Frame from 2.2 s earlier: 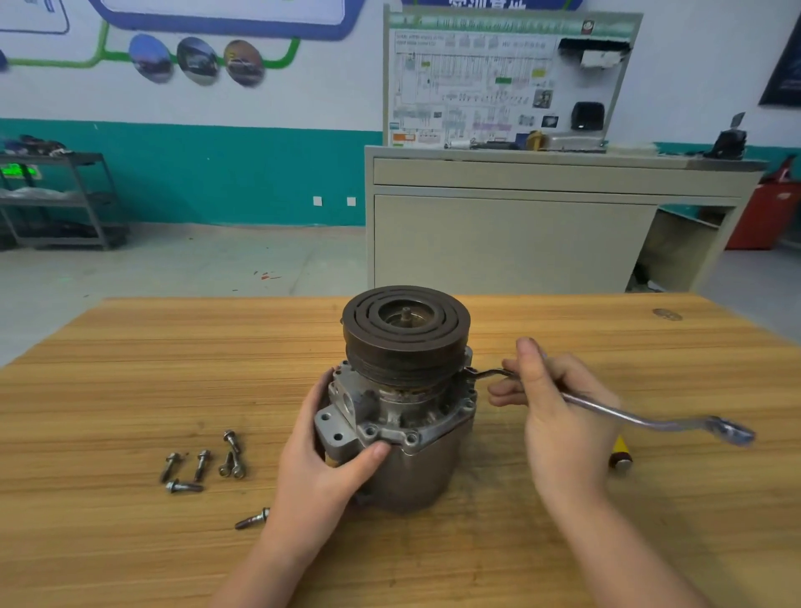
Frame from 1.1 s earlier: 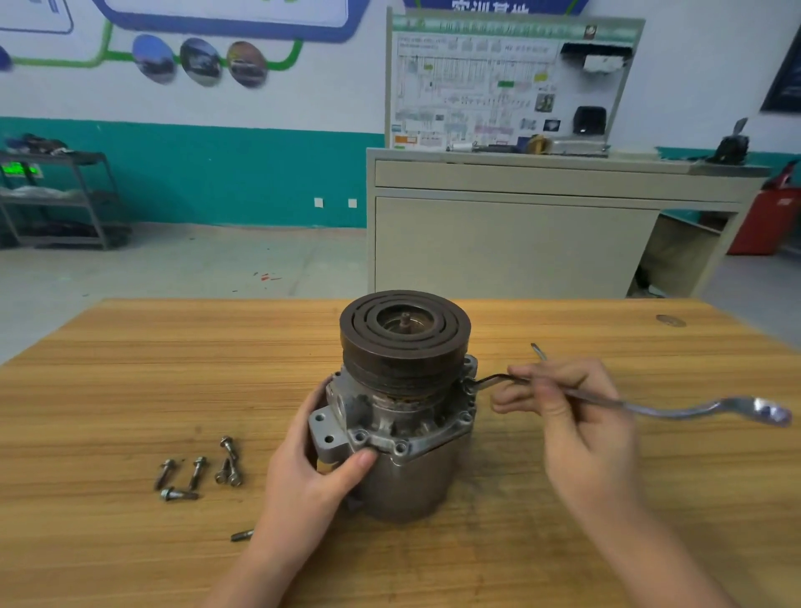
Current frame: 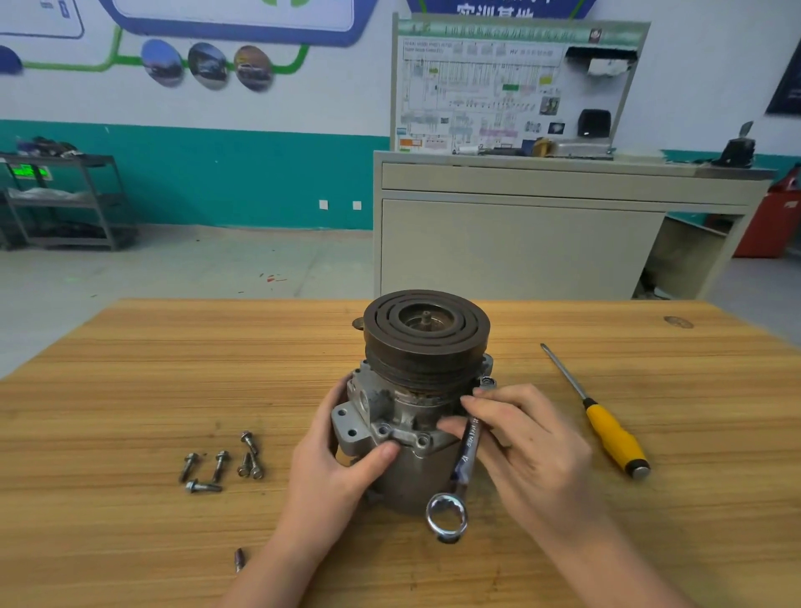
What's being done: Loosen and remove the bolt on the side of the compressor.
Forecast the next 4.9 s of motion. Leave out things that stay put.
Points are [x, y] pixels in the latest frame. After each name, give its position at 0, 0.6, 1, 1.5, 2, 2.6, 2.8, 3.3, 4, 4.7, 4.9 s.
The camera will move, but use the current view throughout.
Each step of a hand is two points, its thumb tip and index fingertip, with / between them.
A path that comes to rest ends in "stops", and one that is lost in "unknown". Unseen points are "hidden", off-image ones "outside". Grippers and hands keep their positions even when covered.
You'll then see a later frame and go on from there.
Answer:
chrome offset ring wrench: [468, 451] [518, 344] [636, 347] [554, 462] [502, 329] [572, 394] [592, 454] [518, 327] [615, 356] [613, 381] [507, 351]
right hand: [456, 411]/[464, 392] [513, 330]/[509, 332] [604, 320]/[591, 330] [502, 411]/[500, 402] [498, 306]/[493, 318] [527, 376]/[509, 368] [538, 406]/[516, 400] [513, 308]/[512, 318] [574, 337]/[572, 344] [589, 353]/[582, 357] [507, 333]/[503, 338]

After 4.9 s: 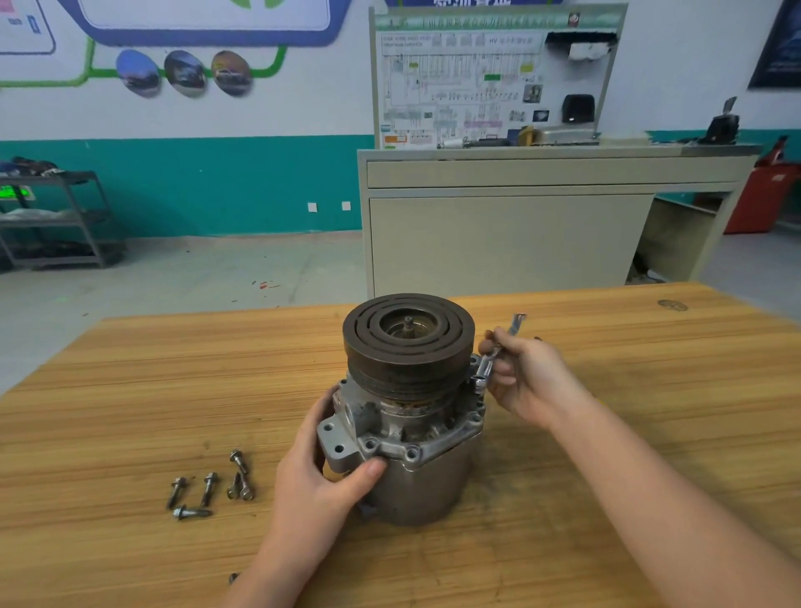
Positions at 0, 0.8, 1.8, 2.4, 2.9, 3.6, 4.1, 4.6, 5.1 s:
chrome offset ring wrench: [498, 350] [609, 410] [591, 426] [557, 337] [601, 441] [615, 418] [589, 343] [560, 456] [527, 345]
steel flange bolt: [479, 385] [478, 385] [476, 383] [466, 404] [468, 396] [469, 393] [468, 397] [467, 393] [462, 393]
left hand: [387, 468]/[337, 388] [390, 468]/[342, 385] [386, 464]/[340, 385] [378, 465]/[316, 373] [400, 470]/[310, 381] [391, 448]/[331, 363] [391, 436]/[344, 380] [392, 441]/[333, 382] [394, 445]/[334, 381]
right hand: [497, 331]/[494, 337] [567, 377]/[556, 373] [525, 386]/[508, 374] [551, 321]/[545, 332] [536, 399]/[523, 380] [557, 380]/[563, 377] [571, 332]/[562, 336] [512, 410]/[490, 395] [522, 328]/[518, 337]

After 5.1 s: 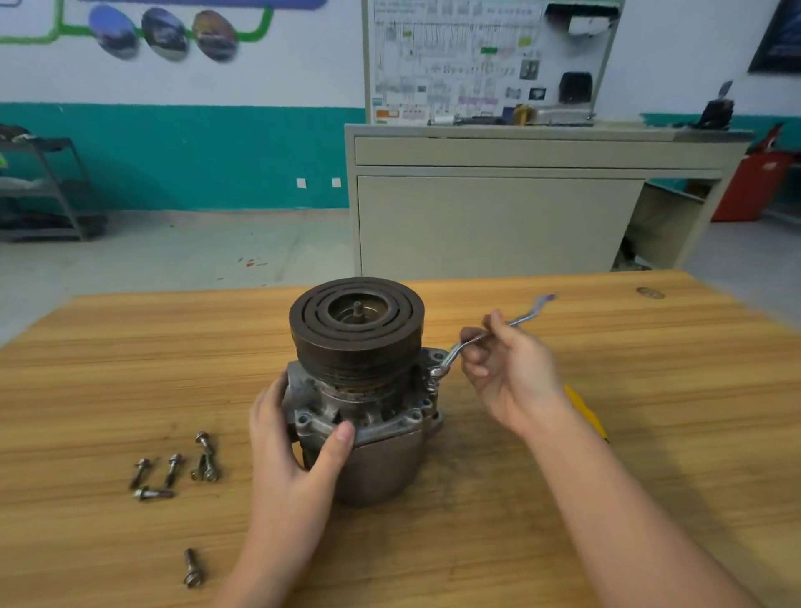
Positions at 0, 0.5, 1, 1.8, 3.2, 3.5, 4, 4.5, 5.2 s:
chrome offset ring wrench: [494, 332] [576, 385] [568, 386] [547, 400] [479, 467] [470, 439] [493, 314] [511, 373] [497, 370]
right hand: [491, 315]/[486, 324] [522, 358]/[508, 355] [537, 350]/[513, 360] [479, 370]/[459, 358] [425, 417]/[423, 405] [428, 387]/[412, 384] [481, 289]/[479, 304] [424, 387]/[431, 390] [418, 386]/[421, 378]

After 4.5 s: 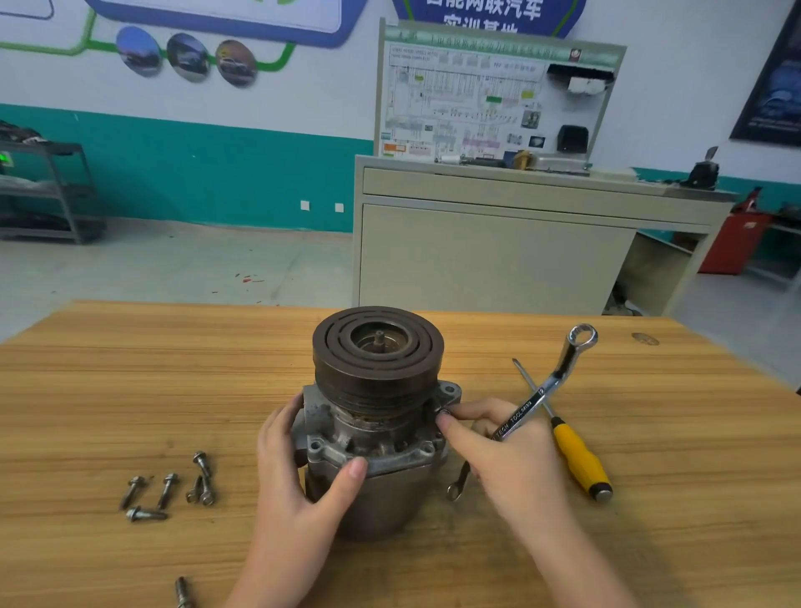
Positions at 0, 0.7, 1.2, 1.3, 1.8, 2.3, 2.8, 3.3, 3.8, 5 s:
chrome offset ring wrench: [523, 411] [509, 407] [512, 404] [509, 402] [504, 397] [521, 413] [516, 415] [521, 417] stops
right hand: [435, 420]/[443, 423] [430, 418]/[434, 410] [437, 416]/[433, 403] [432, 417]/[434, 407] [431, 422]/[436, 411] [446, 417]/[435, 402] [432, 417]/[439, 403] [445, 410]/[436, 402] [448, 411]/[442, 409] [444, 408]/[442, 401]

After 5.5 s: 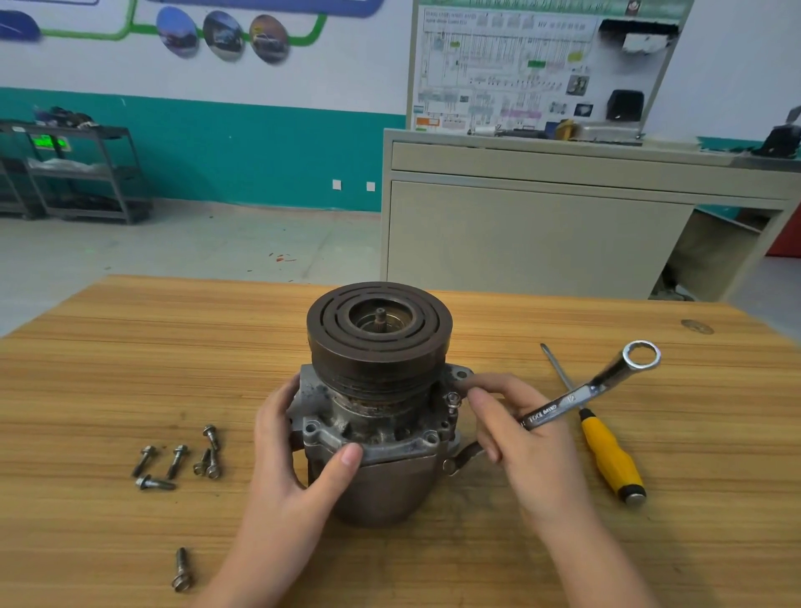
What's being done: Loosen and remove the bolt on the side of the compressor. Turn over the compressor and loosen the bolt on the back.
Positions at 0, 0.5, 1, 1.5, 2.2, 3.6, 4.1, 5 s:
chrome offset ring wrench: [552, 410] [541, 413] [534, 412] [530, 413] [534, 418] [504, 501] [547, 433] [563, 453]
steel flange bolt: [453, 401] [451, 399] [451, 398] [450, 397] [455, 399] [283, 491] hidden hidden
left hand: [358, 460]/[304, 377] [359, 458]/[303, 378] [359, 460]/[303, 379] [359, 461]/[302, 378] [360, 459]/[301, 379] [325, 544]/[313, 463] [213, 485]/[180, 476] [228, 408]/[222, 392]
right hand: [463, 390]/[457, 388] [448, 397]/[444, 391] [450, 406]/[451, 394] [447, 403]/[447, 387] [465, 390]/[443, 381] [422, 470]/[428, 480] [548, 417]/[541, 422] [439, 434]/[331, 452]

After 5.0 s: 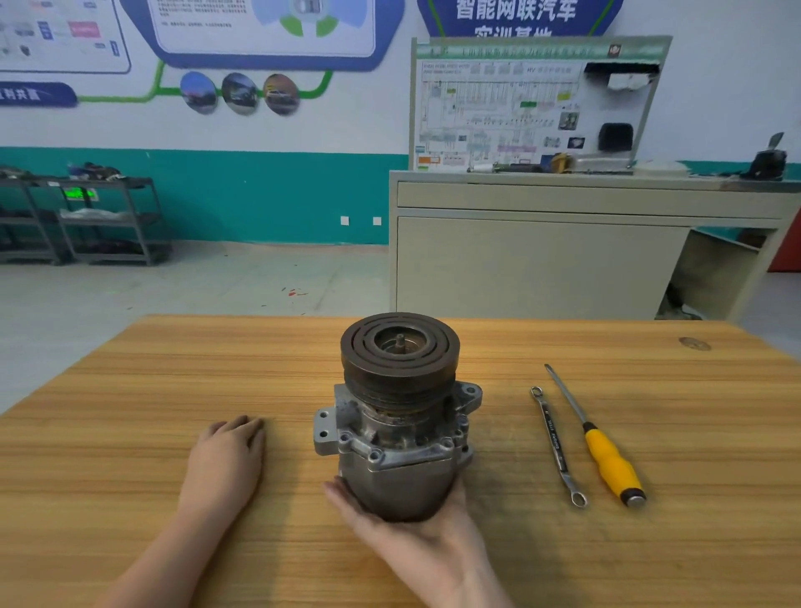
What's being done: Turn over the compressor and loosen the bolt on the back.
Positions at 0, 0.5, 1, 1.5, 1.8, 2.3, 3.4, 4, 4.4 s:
gray metal compressor with pulley: [399, 417] [400, 415] [464, 397] [500, 404] [505, 408] [404, 392] [412, 401] [407, 403] [407, 404]
chrome offset ring wrench: [556, 445] [556, 445] [556, 445] [556, 445] [556, 445] [556, 445] [573, 304] [590, 362] [527, 422]
left hand: [264, 429]/[257, 417] [464, 383]/[430, 304] [405, 379]/[382, 324] [423, 407]/[404, 380] [392, 395]/[385, 366] [433, 422]/[386, 342] [467, 355]/[443, 299] [477, 365]/[410, 297] [470, 356]/[413, 298]

